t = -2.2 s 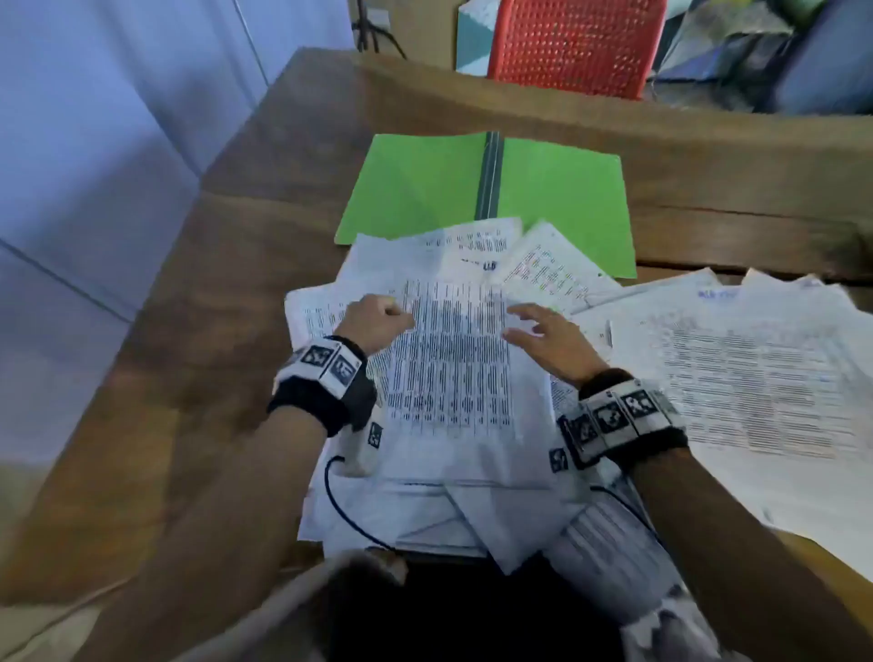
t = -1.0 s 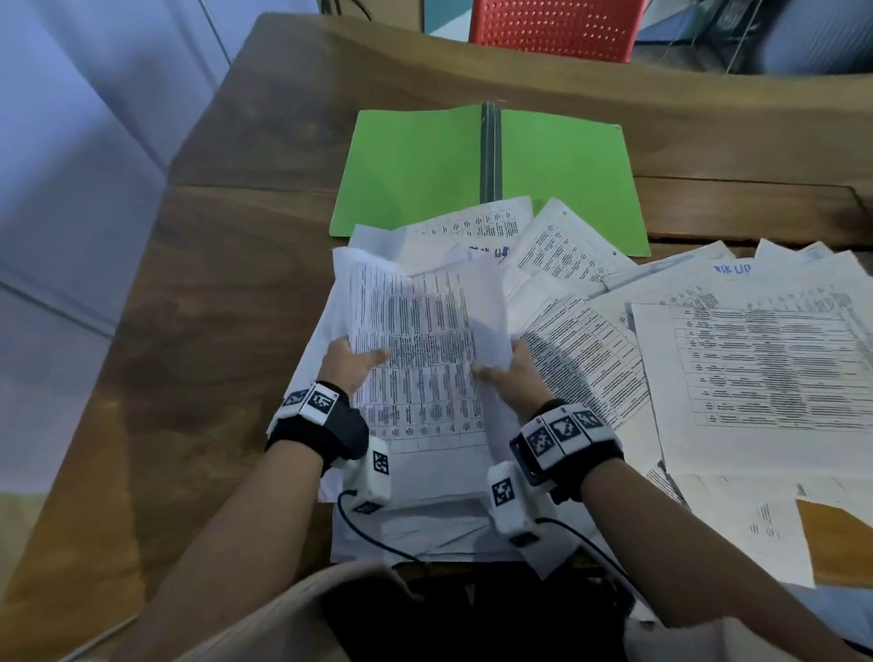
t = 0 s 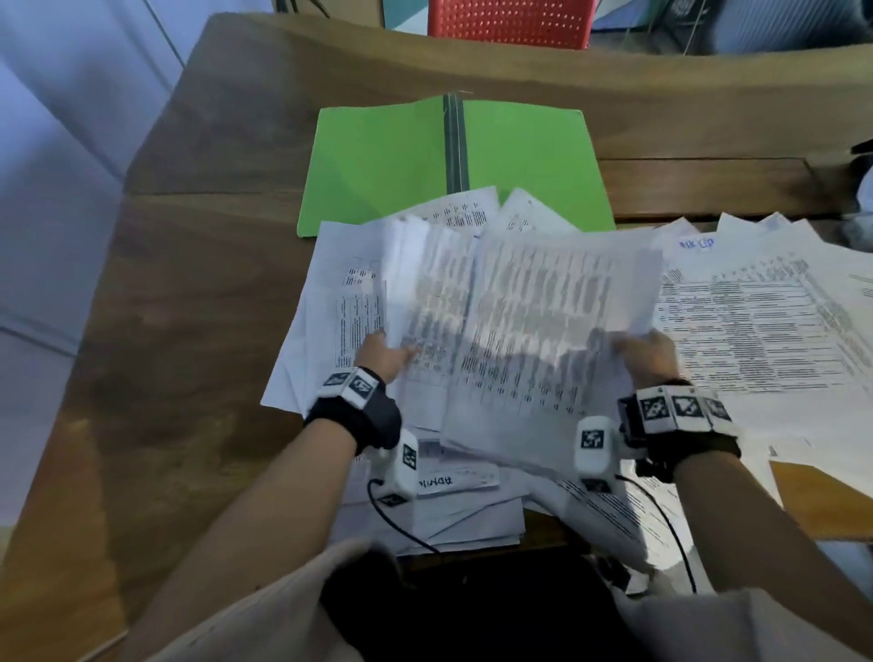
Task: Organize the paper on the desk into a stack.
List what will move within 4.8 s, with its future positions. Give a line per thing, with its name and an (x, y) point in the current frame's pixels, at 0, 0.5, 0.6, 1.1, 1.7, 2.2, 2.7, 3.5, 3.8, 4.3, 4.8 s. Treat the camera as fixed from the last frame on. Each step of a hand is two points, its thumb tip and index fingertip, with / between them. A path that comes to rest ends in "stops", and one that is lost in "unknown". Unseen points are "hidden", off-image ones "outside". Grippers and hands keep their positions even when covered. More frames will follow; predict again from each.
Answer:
stack of printed sheets: (525, 341) (476, 229) (482, 158) (458, 224) (510, 310) (493, 357) (426, 328) (424, 289) (377, 229) (387, 265) (422, 229)
left hand: (420, 345)/(402, 344) (415, 270)/(401, 264) (401, 213)/(387, 191) (414, 261)/(380, 271) (359, 349)/(340, 336) (391, 312)/(394, 301) (295, 292)/(293, 295) (358, 302)/(360, 289) (317, 251)/(314, 250) (328, 279)/(314, 271) (360, 394)/(342, 384)
right hand: (619, 341)/(622, 341) (544, 267)/(569, 228) (561, 198)/(581, 171) (505, 267)/(514, 268) (579, 276)/(583, 288) (520, 288)/(506, 272) (468, 277)/(469, 264) (461, 339)/(479, 363) (463, 277)/(469, 279) (418, 311)/(441, 315) (445, 294)/(453, 305)

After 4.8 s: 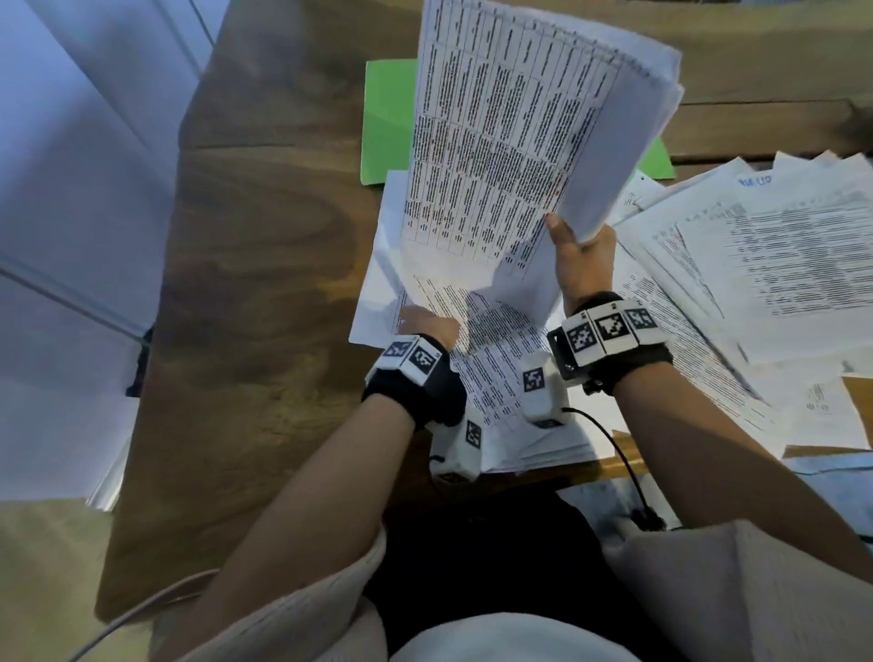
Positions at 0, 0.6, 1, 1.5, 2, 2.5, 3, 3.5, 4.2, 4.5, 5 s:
stack of printed sheets: (525, 150) (392, 116) (489, 307) (521, 143) (504, 179) (493, 165) (468, 268) (434, 243) (371, 269) (365, 270) (359, 268)
bunch of printed sheets: hidden hidden hidden hidden hidden hidden hidden hidden (531, 386) (531, 386) (579, 354)
left hand: (443, 331)/(419, 326) (330, 87)/(270, 98) (433, 277)/(411, 294) (439, 135)/(434, 134) (444, 75)/(417, 90) (422, 170)/(412, 187) (398, 275)/(368, 268) (371, 240)/(356, 235) (320, 290)/(281, 275) (423, 250)/(410, 235) (520, 308)/(512, 288)
right hand: (545, 216)/(551, 228) (593, 292)/(612, 292) (591, 264)/(566, 304) (597, 177)/(602, 180) (632, 43)/(641, 98) (527, 218)/(542, 232) (514, 266)/(548, 253) (484, 257)/(522, 262) (456, 274)/(451, 284) (555, 269)/(549, 244) (588, 334)/(582, 311)

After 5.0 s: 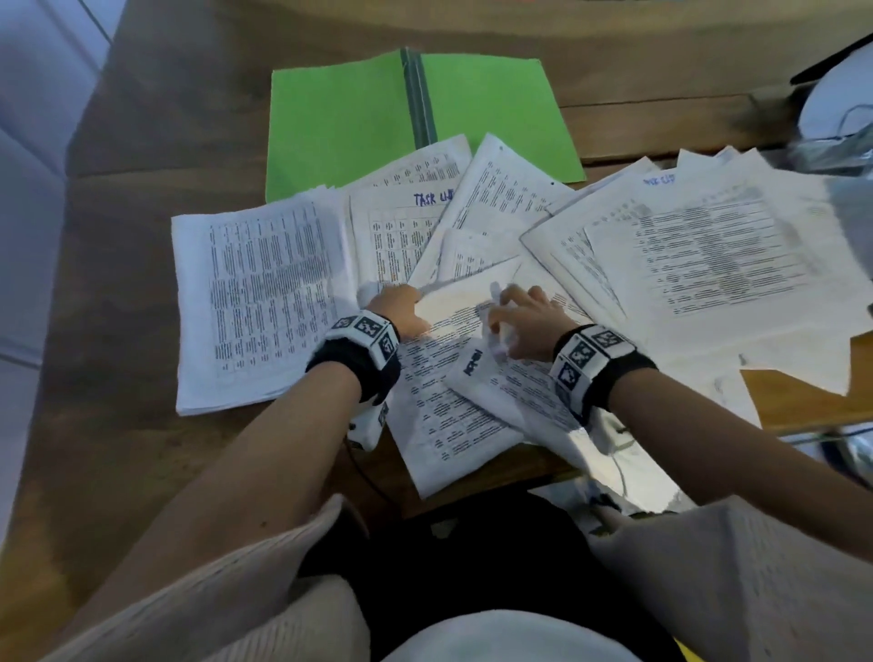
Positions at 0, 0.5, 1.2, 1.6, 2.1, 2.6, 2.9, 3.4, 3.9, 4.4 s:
bunch of printed sheets: (471, 375) (493, 334) (574, 164) (616, 280) (588, 308) (571, 278) (595, 255) (608, 257) (615, 268) (614, 260)
left hand: (428, 326)/(424, 304) (425, 249)/(423, 245) (453, 81)/(409, 70) (483, 293)/(416, 271) (416, 141)/(382, 125) (473, 235)/(469, 253) (486, 254)/(447, 262) (492, 270)/(472, 268) (512, 271)/(463, 243) (468, 181)/(489, 190)
right hand: (497, 347)/(492, 323) (535, 304)/(559, 269) (615, 96)/(619, 76) (651, 223)/(653, 227) (621, 266)/(623, 270) (630, 213)/(593, 228) (627, 239)/(621, 246) (653, 249)/(657, 245) (655, 255)/(657, 251) (652, 264)/(642, 266)

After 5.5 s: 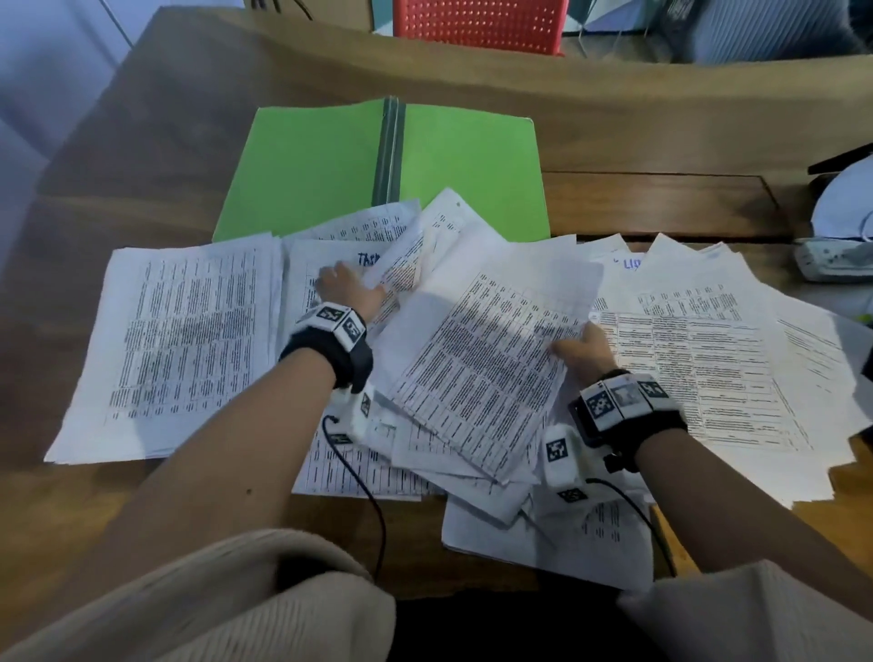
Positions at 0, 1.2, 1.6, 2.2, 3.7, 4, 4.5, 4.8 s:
bunch of printed sheets: (488, 352) (474, 358) (465, 368) (448, 331) (439, 252) (437, 257) (451, 183) (442, 239)
left hand: (395, 288)/(354, 284) (328, 241)/(315, 241) (229, 87)/(228, 109) (403, 283)/(361, 317) (345, 147)/(246, 84) (305, 155)/(291, 152) (336, 141)/(297, 127) (372, 243)/(361, 220)
right hand: (553, 352)/(551, 333) (526, 334)/(532, 321) (530, 307)/(531, 302) (507, 352)/(502, 353) (560, 228)/(609, 101) (568, 227)/(592, 124) (571, 227)/(609, 161) (536, 269)/(524, 218)

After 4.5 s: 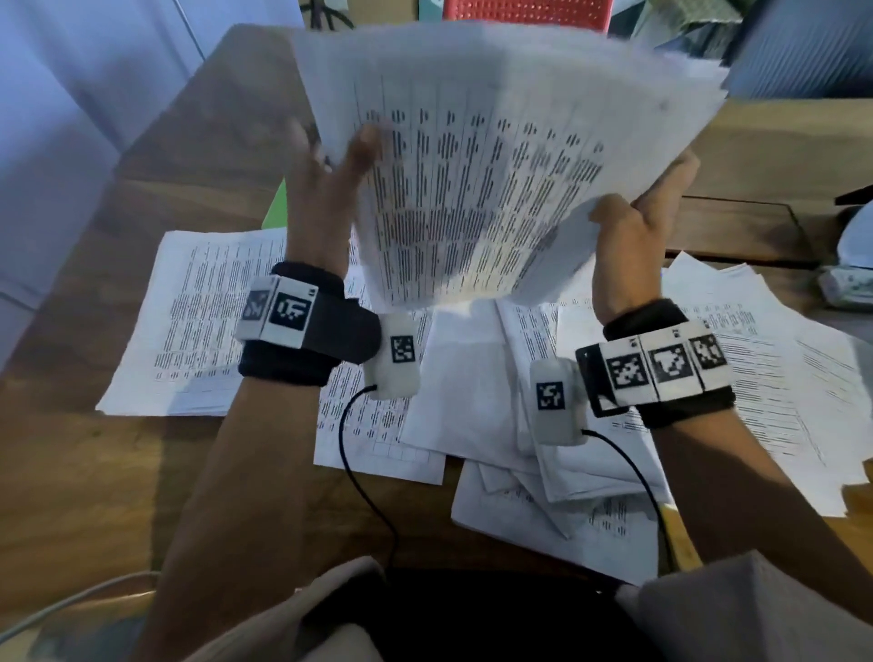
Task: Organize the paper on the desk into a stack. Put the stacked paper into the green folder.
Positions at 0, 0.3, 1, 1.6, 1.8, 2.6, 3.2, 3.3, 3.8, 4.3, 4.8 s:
stack of printed sheets: (198, 321) (198, 321) (198, 321) (198, 321) (202, 313) (173, 302) stops
bunch of printed sheets: (491, 171) (477, 225) (435, 215) (222, 278) hidden hidden hidden hidden hidden hidden hidden
few printed table sheets: (371, 430) (371, 430) (371, 430) (371, 430) (371, 430) (331, 336) (350, 245) (350, 204) (168, 34) (184, 116) (142, 284)
left hand: (399, 123)/(363, 115) (417, 221)/(406, 205) (376, 249)/(372, 235) (166, 246)/(158, 242) (157, 296)/(144, 282) (344, 295)/(323, 270) (353, 228)/(352, 224) (351, 201)/(348, 213) (255, 82)/(251, 95) (265, 178)/(263, 164) (154, 274)/(154, 271)
right hand: (596, 219)/(635, 161) (561, 259)/(553, 211) (505, 259)/(507, 235) (285, 335)/(287, 337) (282, 374)/(312, 341) (406, 328)/(422, 292) (419, 257)/(475, 235) (413, 231)/(474, 224) (415, 151)/(419, 123) (403, 226)/(405, 196) (289, 321)/(286, 332)

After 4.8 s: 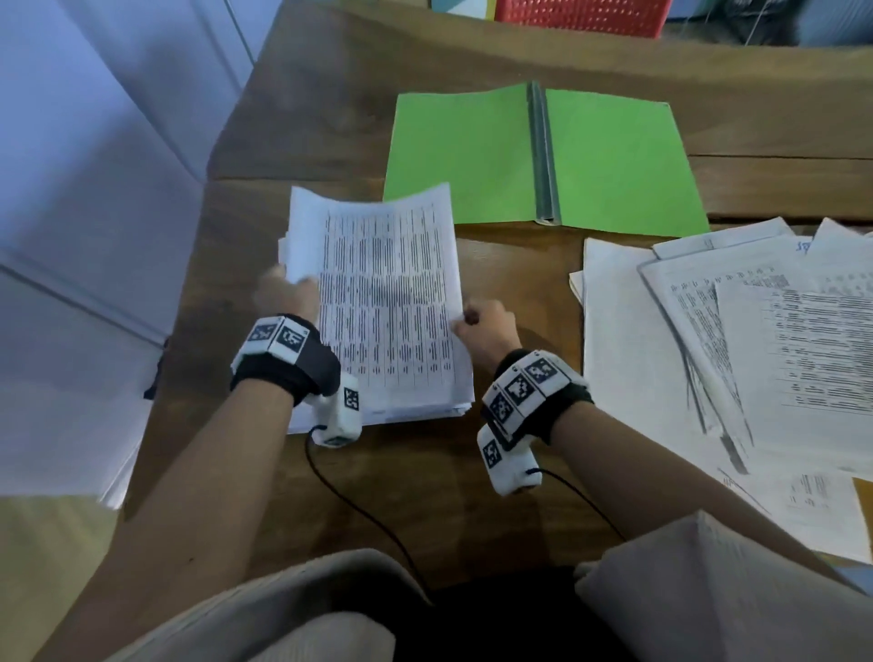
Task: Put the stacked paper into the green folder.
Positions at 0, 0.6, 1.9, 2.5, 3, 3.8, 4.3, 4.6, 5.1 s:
stack of printed sheets: (379, 328) (456, 340) (626, 350) stops
loose pile of printed papers: (777, 348) (777, 348) (703, 344) (676, 358) (650, 326) (695, 341) (699, 220) (634, 214) (623, 315)
left hand: (305, 280)/(296, 277) (376, 325)/(371, 317) (705, 342)/(684, 335) (651, 302)/(656, 258) (664, 292)/(619, 303) (726, 332)/(700, 316) (715, 241)/(709, 251) (659, 252)/(609, 261) (653, 331)/(635, 336)
right hand: (454, 320)/(457, 332) (528, 363)/(530, 340) (769, 357)/(788, 285) (819, 327)/(820, 346) (816, 314)/(824, 280) (836, 344)/(856, 327) outside (872, 283)/(853, 279) (763, 309)/(804, 341)

